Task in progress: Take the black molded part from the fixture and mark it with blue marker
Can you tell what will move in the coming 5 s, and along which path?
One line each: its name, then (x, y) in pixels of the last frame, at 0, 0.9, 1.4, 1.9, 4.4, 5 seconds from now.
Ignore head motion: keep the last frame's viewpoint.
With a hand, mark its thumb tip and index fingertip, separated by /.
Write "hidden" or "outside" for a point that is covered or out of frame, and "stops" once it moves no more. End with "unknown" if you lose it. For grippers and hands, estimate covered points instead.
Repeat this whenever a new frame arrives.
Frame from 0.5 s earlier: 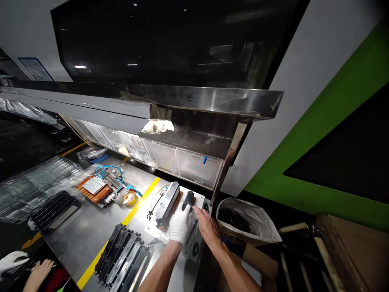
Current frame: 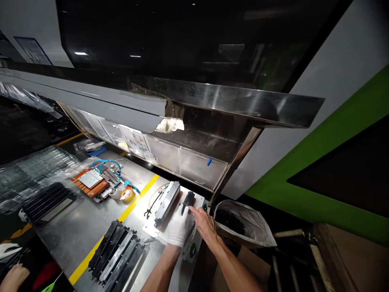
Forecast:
black molded plastic part: (167, 203) (167, 203) (167, 203) (167, 203) (167, 203) (170, 244)
blue marker pen: hidden hidden hidden hidden (190, 231) (226, 259)
left hand: (186, 214)/(187, 205) (185, 214)/(187, 201) (178, 234)/(180, 224) (175, 231)/(180, 220) (25, 275)/(10, 248) unknown
right hand: (195, 213)/(189, 207) (198, 208)/(191, 202) (189, 231)/(182, 225) (190, 229)/(182, 223) (191, 228)/(197, 220) (221, 253)/(221, 242)

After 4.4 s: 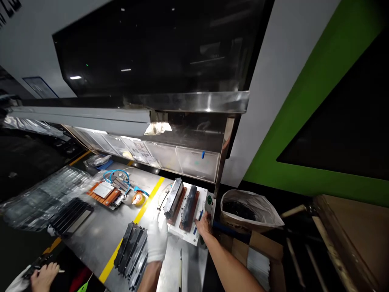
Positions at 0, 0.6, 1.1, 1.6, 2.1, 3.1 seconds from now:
black molded plastic part: (173, 197) (180, 232) (188, 271) (201, 282) (205, 284) (186, 255)
blue marker pen: (198, 221) (230, 237) (257, 268) (255, 271) (246, 272) outside
right hand: (199, 219)/(204, 211) (225, 233)/(226, 225) (239, 252)/(230, 253) (233, 268)/(233, 276) (221, 268)/(220, 273) outside

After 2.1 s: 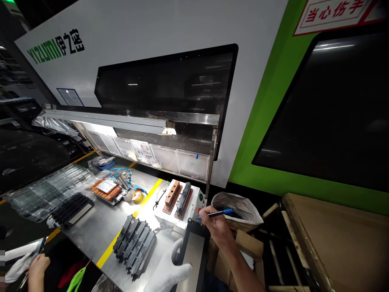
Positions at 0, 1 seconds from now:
black molded plastic part: (193, 255) (179, 235)
blue marker pen: (216, 214) (230, 280)
left hand: (192, 265)/(190, 241) (179, 229)/(175, 217)
right hand: (202, 211)/(202, 219) (214, 265)/(211, 271)

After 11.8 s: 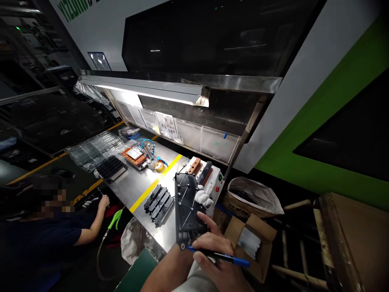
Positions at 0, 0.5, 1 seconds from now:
blue marker pen: (219, 256) (241, 226) (220, 211)
right hand: (195, 253)/(192, 249) (227, 216)/(224, 212) (216, 207)/(215, 206)

